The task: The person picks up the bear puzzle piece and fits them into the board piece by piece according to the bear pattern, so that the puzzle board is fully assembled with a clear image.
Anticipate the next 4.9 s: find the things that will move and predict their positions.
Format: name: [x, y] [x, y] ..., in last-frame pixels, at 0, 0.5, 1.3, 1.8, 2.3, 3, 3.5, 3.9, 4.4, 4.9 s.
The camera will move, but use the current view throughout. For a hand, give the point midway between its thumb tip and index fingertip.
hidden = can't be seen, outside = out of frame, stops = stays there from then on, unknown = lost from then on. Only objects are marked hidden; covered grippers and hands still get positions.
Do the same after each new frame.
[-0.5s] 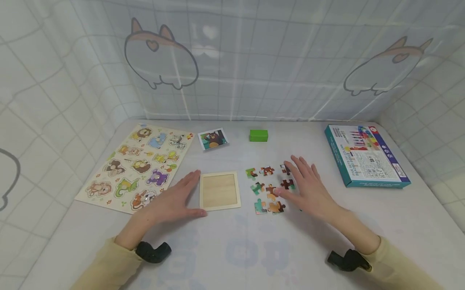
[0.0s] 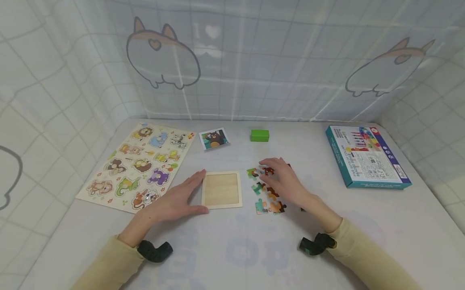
lime green corner jigsaw piece: [252, 172] [252, 172] [252, 173] [252, 173] [251, 172] [236, 173] [220, 177] [212, 179] stops
right hand: [254, 171] [249, 172] [249, 175] [250, 175] [249, 175] [234, 175] [218, 177] [210, 178] stops

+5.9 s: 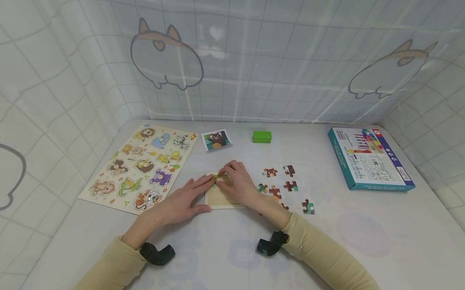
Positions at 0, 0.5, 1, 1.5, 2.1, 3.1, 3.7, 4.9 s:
right hand: [211, 181] [210, 181] [212, 180] [239, 177] [264, 172] [266, 174] stops

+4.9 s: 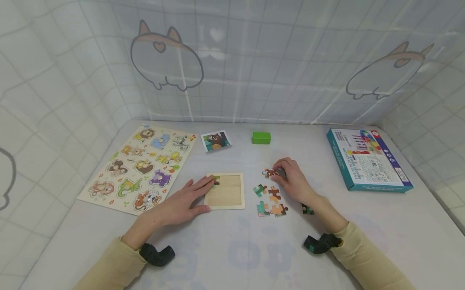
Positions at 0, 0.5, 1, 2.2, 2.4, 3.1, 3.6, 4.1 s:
brown bear face jigsaw piece: [270, 173] [270, 172] [258, 173] [226, 180] stops
right hand: [267, 175] [267, 174] [255, 174] [222, 181] stops

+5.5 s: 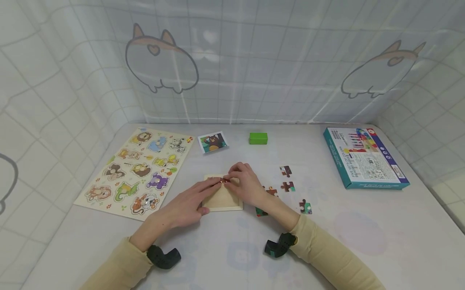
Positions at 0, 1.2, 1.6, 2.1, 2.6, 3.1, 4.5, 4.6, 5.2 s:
dark brown corner jigsaw piece: [286, 171] [286, 171] [286, 171] [286, 171] [285, 171] [285, 171] [278, 171] [273, 173] [239, 176]
right hand: [218, 183] [236, 180] [257, 176] [278, 171] [283, 171] [283, 172] [276, 172] [271, 174] [235, 177]

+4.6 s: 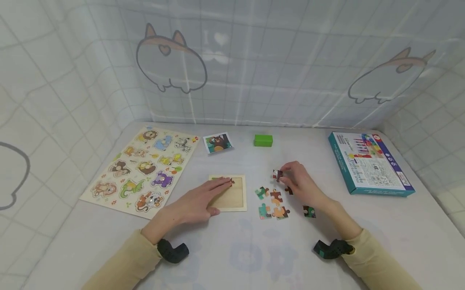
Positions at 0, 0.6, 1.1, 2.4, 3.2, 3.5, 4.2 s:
dark brown corner jigsaw piece: [278, 175] [244, 177] [237, 181] stops
right hand: [275, 176] [240, 178] [232, 181] [233, 183] [233, 184] [233, 183] [256, 185]

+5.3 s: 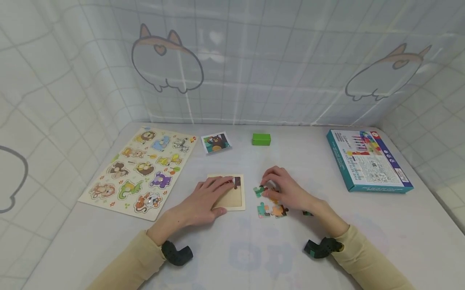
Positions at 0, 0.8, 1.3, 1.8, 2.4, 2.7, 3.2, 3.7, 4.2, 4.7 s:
teal green edge jigsaw piece: [259, 190] [259, 189] [241, 185] [219, 190] [217, 191] [218, 191] [217, 191] [218, 191] hidden hidden
left hand: [224, 198] [208, 198] [210, 198] [210, 197] [210, 197] [210, 199] [210, 199] [209, 200] [211, 202] [212, 202]
right hand: [257, 192] [256, 190] [238, 186] [216, 191] [214, 192] [214, 192] [214, 193] [217, 191] [223, 185] [223, 184]

